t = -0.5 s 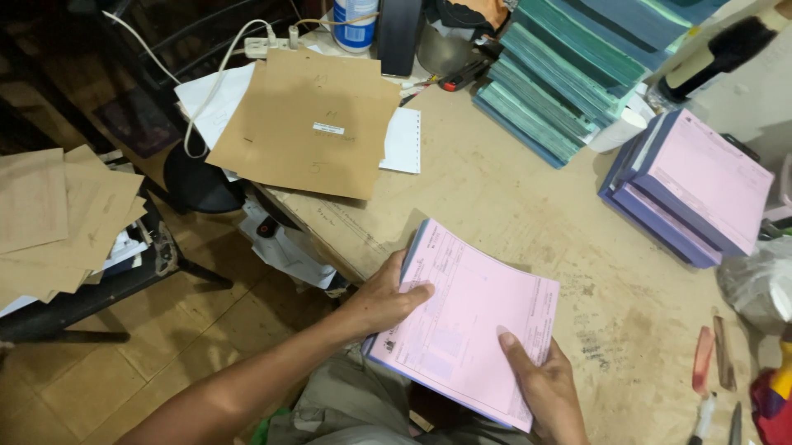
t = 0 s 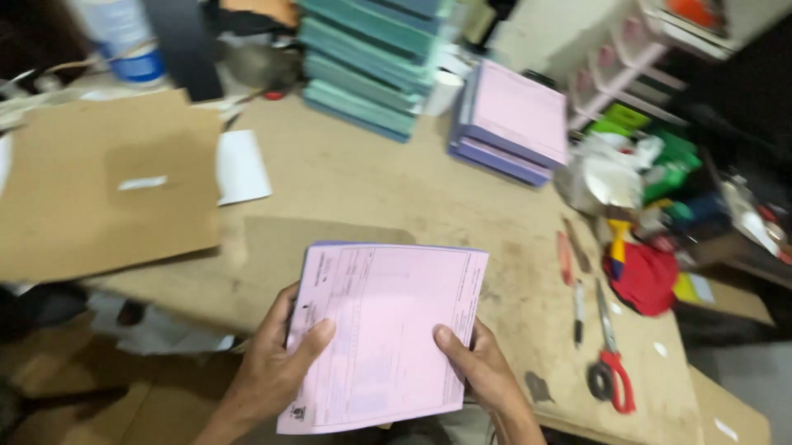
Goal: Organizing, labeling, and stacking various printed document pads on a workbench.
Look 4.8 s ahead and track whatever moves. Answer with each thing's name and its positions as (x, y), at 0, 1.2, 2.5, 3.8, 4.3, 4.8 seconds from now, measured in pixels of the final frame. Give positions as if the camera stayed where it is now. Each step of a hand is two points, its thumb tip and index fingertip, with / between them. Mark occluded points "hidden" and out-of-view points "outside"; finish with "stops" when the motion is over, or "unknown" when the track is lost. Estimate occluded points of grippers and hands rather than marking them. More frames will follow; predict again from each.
pink document pad with purple edges: (386, 336) (420, 295) (437, 293) (437, 293) (437, 293) (425, 285)
gray pen with black grip: (579, 311) (579, 311) (457, 243) (390, 215) (415, 204) (562, 291)
left hand: (329, 328)/(322, 287) (365, 296)/(350, 266) (359, 278)/(368, 255) (360, 280)/(365, 264) (361, 278)/(366, 264) (371, 273)/(368, 242)
right hand: (444, 328)/(441, 308) (473, 320)/(473, 329) (438, 248)/(427, 247) (373, 236)/(368, 240) (400, 226)/(398, 229) (557, 310)/(567, 325)

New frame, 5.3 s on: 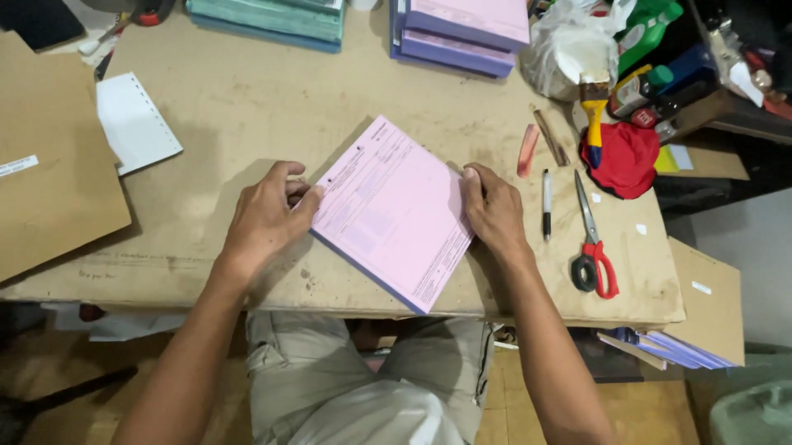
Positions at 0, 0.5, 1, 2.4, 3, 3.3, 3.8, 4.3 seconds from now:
pink document pad with purple edges: (391, 214) (393, 246) (397, 260) (448, 214) (451, 212) (457, 216) (439, 213) (491, 7)
left hand: (317, 192)/(298, 172) (315, 245)/(298, 224) (316, 292)/(293, 260) (376, 212)/(360, 172) (384, 215)/(366, 166) (367, 177)/(377, 163) (368, 221)/(356, 185) outside
right hand: (468, 172)/(460, 169) (463, 189)/(453, 183) (478, 322)/(441, 318) (511, 235)/(520, 200) (513, 232)/(517, 182) (500, 240)/(506, 198) (465, 247)/(471, 228) (517, 17)/(533, 39)

